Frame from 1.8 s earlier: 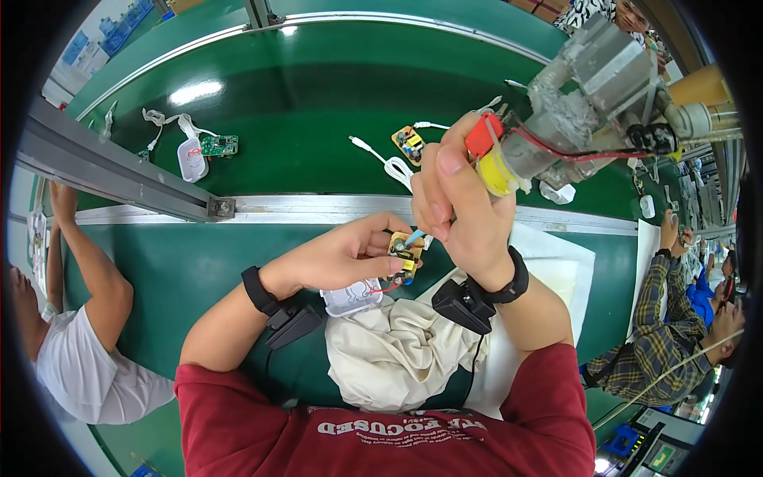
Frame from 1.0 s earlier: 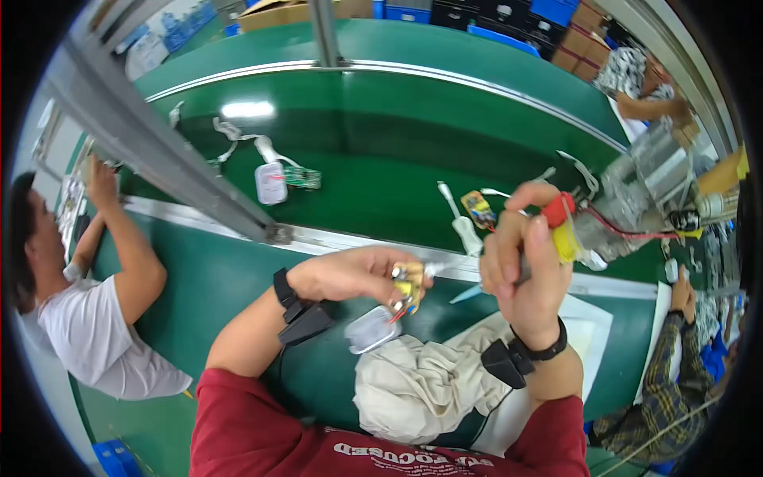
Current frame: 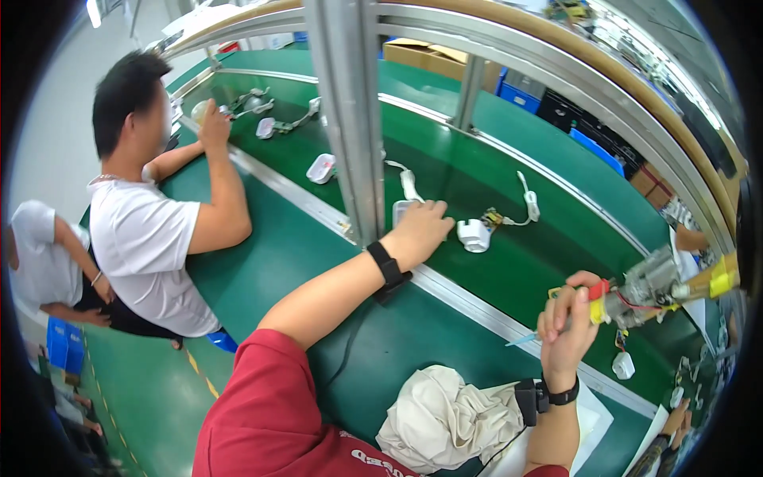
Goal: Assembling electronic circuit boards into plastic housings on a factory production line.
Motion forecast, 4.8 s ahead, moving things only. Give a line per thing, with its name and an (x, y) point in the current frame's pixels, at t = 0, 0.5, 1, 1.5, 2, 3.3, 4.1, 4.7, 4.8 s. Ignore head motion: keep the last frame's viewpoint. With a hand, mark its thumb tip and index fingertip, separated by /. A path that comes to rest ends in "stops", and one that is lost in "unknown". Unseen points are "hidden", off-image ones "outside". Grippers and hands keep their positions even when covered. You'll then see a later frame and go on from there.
glue dispenser with blue nozzle: (602, 308) (589, 300) (580, 297) (590, 290) (566, 299) (586, 297) (569, 294) (559, 291) (558, 291)
circuit board with white housing and cable: (415, 212) (425, 172) (400, 275) (458, 328) (472, 340) (457, 336) (496, 210) stops
circuit board with white housing and cable: (331, 168) (331, 168) (331, 168) (331, 168) (331, 168) (331, 168) (331, 168) (398, 183) (410, 186)
left hand: (439, 235)/(441, 224) (408, 155)/(427, 157) (395, 254)/(407, 259) (450, 336)/(458, 328) (462, 358)/(477, 348) (447, 357)/(464, 350) (446, 211)/(457, 183) (409, 191)/(411, 182) (417, 175)/(420, 173)
right hand: (589, 287)/(575, 279) (570, 281)/(560, 274) (561, 273)/(552, 265) (567, 265)/(552, 258) (545, 279)/(535, 280) (571, 275)/(551, 262) (551, 271)/(536, 260) (536, 268)/(522, 258) (537, 268)/(523, 259)

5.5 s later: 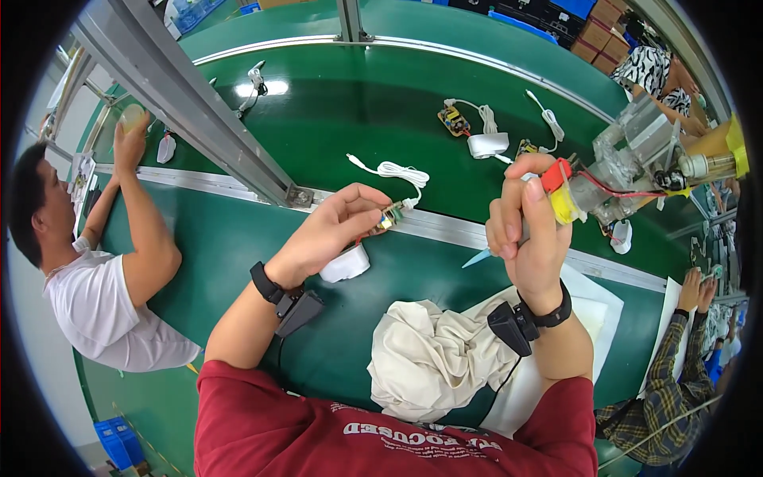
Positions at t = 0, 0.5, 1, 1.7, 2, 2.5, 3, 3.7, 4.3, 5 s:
glue dispenser with blue nozzle: (566, 203) (562, 199) (559, 205) (547, 196) (543, 195) (537, 192) (523, 186) (508, 179) (494, 172) (481, 161)
circuit board with white housing and cable: (387, 218) (373, 214) (357, 220) (349, 218) (351, 219) (350, 212) (347, 214) (344, 212) stops
left hand: (380, 211)/(388, 197) (378, 234)/(375, 196) (357, 236)/(354, 208) (344, 252)/(353, 223) (340, 254)/(349, 221) (333, 261)/(343, 217) (333, 258)/(346, 217) (338, 230)/(340, 212) (337, 229)/(338, 212) (341, 229)/(342, 202)
right hand: (535, 179)/(513, 171) (535, 173)/(505, 167) (535, 175)/(504, 170) (523, 174)/(498, 168) (521, 177)/(498, 169) (517, 174)/(495, 170) (508, 173)/(486, 170) unknown

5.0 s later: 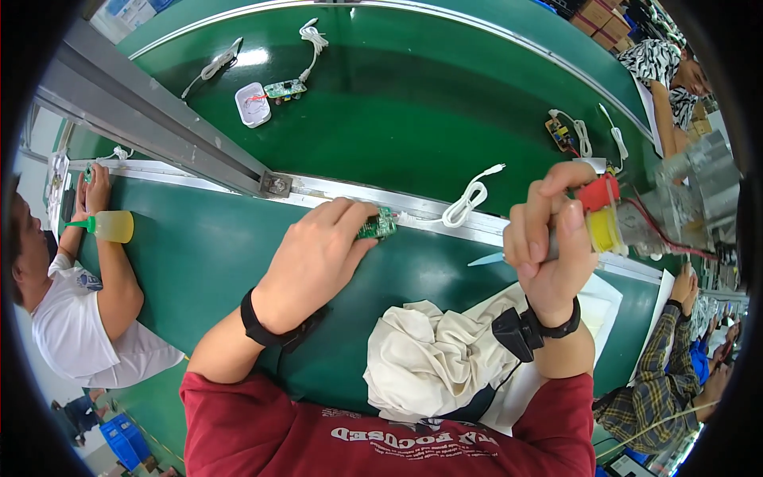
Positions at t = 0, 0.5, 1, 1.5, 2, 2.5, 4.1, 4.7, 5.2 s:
glue dispenser with blue nozzle: (606, 229) (634, 224) (620, 219) (619, 224) (622, 218) (622, 237) (628, 221) (612, 240) (616, 244)
circuit board with white housing and cable: (378, 224) (480, 269) (500, 274) (506, 273) (504, 277) (502, 270) (552, 124) stops
circuit board with white housing and cable: (285, 89) (285, 89) (285, 89) (285, 89) (285, 89) (285, 89) (450, 245) (465, 287) (473, 297)
left hand: (371, 241)/(372, 207) (446, 263)/(460, 245) (466, 273)/(476, 262) (471, 274)/(480, 264) (471, 277)/(483, 265) (468, 267)/(481, 250) (435, 221)/(445, 215) (443, 280)/(458, 261) (445, 287)/(459, 267)
right hand: (584, 203)/(549, 187) (616, 183)/(578, 167) (595, 184)/(574, 187) (592, 193)/(577, 205) (598, 186)/(577, 185) (603, 205)/(571, 191) (606, 185)/(582, 177) (581, 204)/(563, 206) (583, 208)/(569, 217)

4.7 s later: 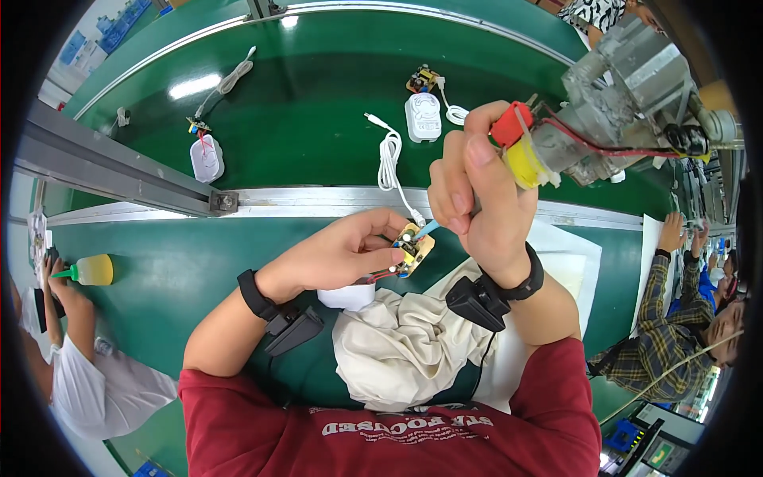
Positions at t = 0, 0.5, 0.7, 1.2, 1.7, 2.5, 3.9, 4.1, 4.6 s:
circuit board with white housing and cable: (411, 248) (417, 252) (411, 256) (371, 242) (453, 113) stops
circuit board with white housing and cable: (198, 126) (198, 126) (198, 126) (198, 126) (250, 148) (347, 192) (420, 248) stops
left hand: (402, 255)/(415, 237) (403, 260)/(416, 241) (401, 263)/(412, 244) (372, 255)/(395, 220) (291, 92)/(263, 64) (329, 175)/(341, 166) (412, 264)/(426, 239) stops
right hand: (478, 135)/(471, 147) (479, 137)/(479, 154) (478, 132)/(477, 152) (487, 121)/(449, 94) (499, 131)/(466, 112) (498, 131)/(465, 112) (477, 139)/(472, 144) (470, 139)/(472, 148) (470, 143)/(476, 152)

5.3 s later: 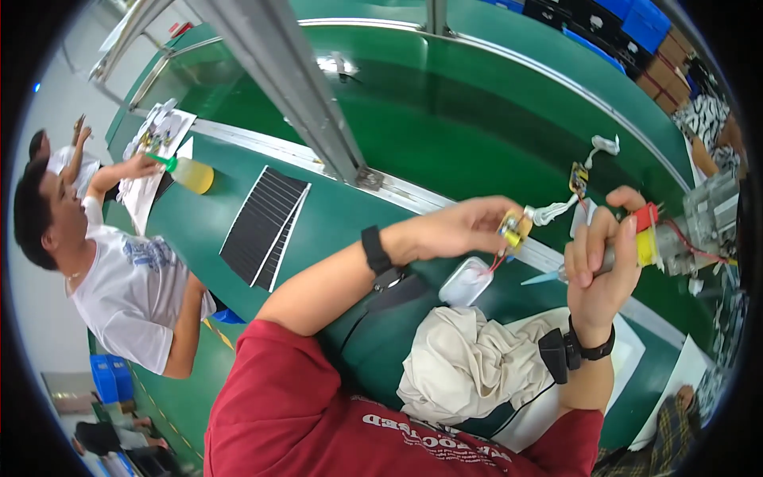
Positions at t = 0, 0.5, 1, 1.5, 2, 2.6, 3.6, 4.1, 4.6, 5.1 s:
glue dispenser with blue nozzle: (649, 246) (640, 244) (646, 238) (646, 239) (640, 241) (631, 239) (613, 233) (613, 237) (626, 238) (634, 237)
circuit board with white housing and cable: (514, 227) (532, 123) stops
circuit board with white housing and cable: (305, 97) (305, 97) (305, 97) (305, 97) (305, 97) (305, 97) (305, 97) (398, 89) (498, 181) (492, 223)
left hand: (510, 243)/(528, 220) (525, 154)/(526, 117) (525, 197)/(523, 174) (557, 213)/(556, 189) (572, 220)/(578, 199) (554, 179)/(560, 171) (445, 94)/(438, 81) (390, 94)/(380, 80) (479, 185)/(485, 172) (483, 240)/(489, 218)
right hand: (635, 214)/(612, 191) (624, 213)/(603, 195) (629, 209)/(611, 194) (631, 212)/(614, 195) (623, 214)/(614, 190) (615, 208)/(607, 184) (595, 207)/(587, 185) (591, 209)/(583, 187) (607, 210)/(597, 188) (615, 209)/(603, 185)

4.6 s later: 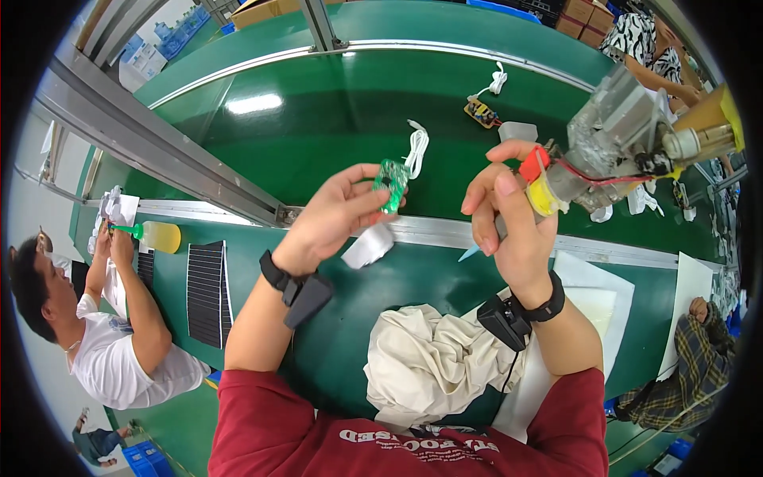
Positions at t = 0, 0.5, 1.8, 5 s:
glue dispenser with blue nozzle: (544, 194) (552, 190) (557, 181) (547, 173)
circuit board with white housing and cable: (391, 185) (403, 230) (382, 214) (395, 227)
left hand: (386, 192)/(393, 176) (404, 244)/(405, 220) (370, 207)/(386, 207) (379, 217)/(394, 217)
right hand: (506, 174)/(494, 154) (517, 168)/(502, 148) (526, 162)/(509, 143) (520, 156)/(499, 137)

